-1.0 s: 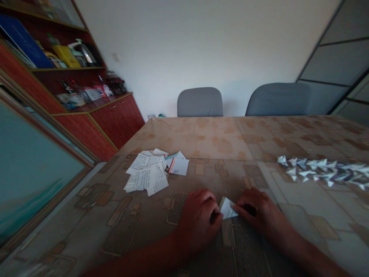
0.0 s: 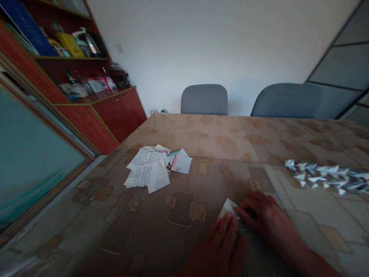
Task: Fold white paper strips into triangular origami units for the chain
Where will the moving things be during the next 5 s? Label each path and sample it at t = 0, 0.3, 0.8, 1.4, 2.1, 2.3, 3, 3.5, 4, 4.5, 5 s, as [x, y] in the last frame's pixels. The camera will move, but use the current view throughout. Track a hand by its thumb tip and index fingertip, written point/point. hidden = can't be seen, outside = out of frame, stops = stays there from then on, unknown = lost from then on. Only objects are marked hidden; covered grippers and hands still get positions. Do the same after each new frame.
left hand: [242, 255]/[242, 238] [243, 255]/[242, 238] [243, 257]/[243, 238] [245, 255]/[244, 242] [245, 255]/[245, 242] [245, 254]/[244, 241] [240, 250]/[243, 235] [236, 252]/[241, 235] [234, 253]/[240, 235] outside/[237, 232] [227, 243]/[223, 226]
right hand: [236, 209]/[244, 216] [237, 207]/[242, 214] [233, 201]/[238, 210] [232, 203]/[238, 210] [229, 202]/[235, 209] [229, 201]/[235, 209] [237, 203]/[233, 192] [244, 210]/[243, 205] [253, 212]/[248, 204] [255, 236]/[245, 228] [237, 215]/[238, 221]

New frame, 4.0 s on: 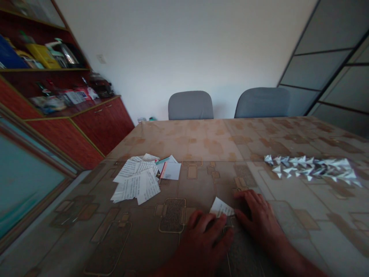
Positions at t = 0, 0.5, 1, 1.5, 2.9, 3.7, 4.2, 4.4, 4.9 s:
small white printed paper square: [221, 208] [221, 208] [216, 209] [217, 205] [222, 217] [223, 216] [226, 213] [224, 214] [223, 207]
left hand: [226, 250]/[231, 232] [233, 273]/[227, 230] [218, 242]/[214, 226] [215, 214]/[210, 214] [209, 215]/[214, 219] [210, 212]/[215, 216] [216, 207]/[216, 206] [214, 208]/[217, 214] [210, 203]/[212, 210]
right hand: [241, 208]/[236, 201] [241, 229]/[233, 225] [226, 213]/[227, 219] [221, 207]/[226, 218] [231, 206]/[232, 213] [226, 206]/[231, 215] [233, 201]/[234, 209] [227, 206]/[227, 212] [242, 190]/[240, 195]

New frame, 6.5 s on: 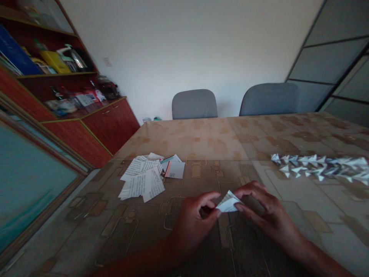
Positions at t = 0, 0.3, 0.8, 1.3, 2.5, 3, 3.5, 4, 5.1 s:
small white printed paper square: [228, 203] [229, 205] [228, 205] [229, 212] [231, 223] [232, 222] [236, 221] [235, 217] [232, 214]
left hand: [218, 212]/[223, 198] [218, 213]/[221, 195] [221, 215]/[221, 196] [226, 212]/[222, 198] [223, 221]/[221, 222] [226, 229]/[221, 234] [230, 229]/[227, 231] [225, 222]/[220, 219] [242, 257]/[244, 237]
right hand: [239, 203]/[236, 200] [236, 205]/[234, 198] [233, 206]/[233, 205] [238, 206]/[231, 212] [234, 228]/[233, 230] [240, 230]/[238, 234] [248, 233]/[246, 235] [245, 215]/[250, 221] [244, 215]/[249, 221]

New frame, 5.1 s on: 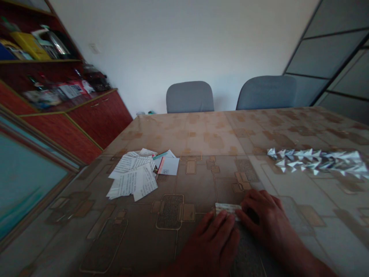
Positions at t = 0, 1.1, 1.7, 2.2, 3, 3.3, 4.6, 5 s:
small white printed paper square: [227, 210] [227, 210] [228, 211] [228, 212] [228, 211] [229, 211] [232, 219] [229, 215]
left hand: [237, 254]/[239, 233] [233, 251]/[238, 235] [233, 253]/[238, 234] [227, 273]/[226, 231] [227, 275]/[223, 232] [225, 262]/[226, 231] [220, 217]/[227, 222] [219, 211]/[219, 217]
right hand: [239, 210]/[244, 217] [240, 210]/[241, 213] [243, 208]/[239, 206] [244, 216]/[243, 223] [241, 210]/[237, 189] [249, 210]/[242, 193] [240, 214]/[236, 221] [244, 204]/[241, 205]

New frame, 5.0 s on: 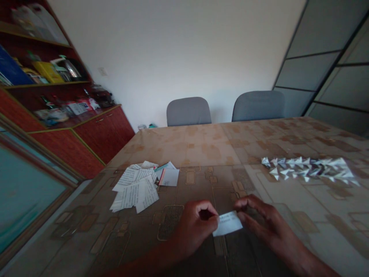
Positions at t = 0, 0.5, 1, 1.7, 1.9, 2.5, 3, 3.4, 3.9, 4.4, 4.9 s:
small white printed paper square: [227, 223] [230, 227] [233, 221] [233, 223] [231, 220] [228, 214] [224, 212] [228, 227] [231, 228] [230, 226] [228, 223]
left hand: [218, 220]/[218, 226] [217, 225]/[223, 230] [209, 217]/[215, 221] [229, 242]/[226, 220] [228, 237]/[225, 219] [223, 217]/[222, 202] [217, 212]/[213, 190] [213, 230]/[225, 213] [224, 230]/[219, 232] [224, 233]/[221, 235] [223, 226]/[215, 225]
right hand: [240, 212]/[237, 213] [235, 218]/[238, 229] [241, 208]/[245, 219] [235, 213]/[234, 214] [237, 208]/[235, 212] [239, 210]/[238, 198] [243, 215]/[230, 209] [236, 227]/[233, 229] [235, 229]/[234, 234] [241, 235]/[239, 237] [236, 217]/[240, 225]

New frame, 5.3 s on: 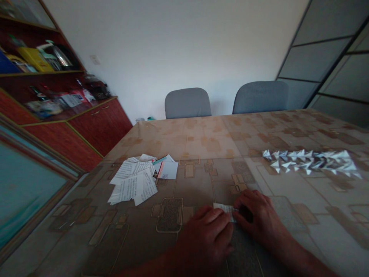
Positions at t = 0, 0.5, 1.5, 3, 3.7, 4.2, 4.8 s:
small white printed paper square: [225, 212] [225, 211] [224, 212] [226, 213] [219, 214] [220, 213] [213, 209]
left hand: [233, 244]/[233, 230] [230, 250]/[230, 223] [229, 250]/[227, 222] [220, 250]/[219, 223] [215, 223]/[216, 217] [215, 216]/[209, 228] [206, 211]/[203, 223]
right hand: [238, 211]/[237, 214] [233, 209]/[235, 213] [234, 209]/[235, 212] [244, 214]/[239, 189] [231, 212]/[232, 220] [227, 215]/[227, 222] [242, 206]/[241, 210]

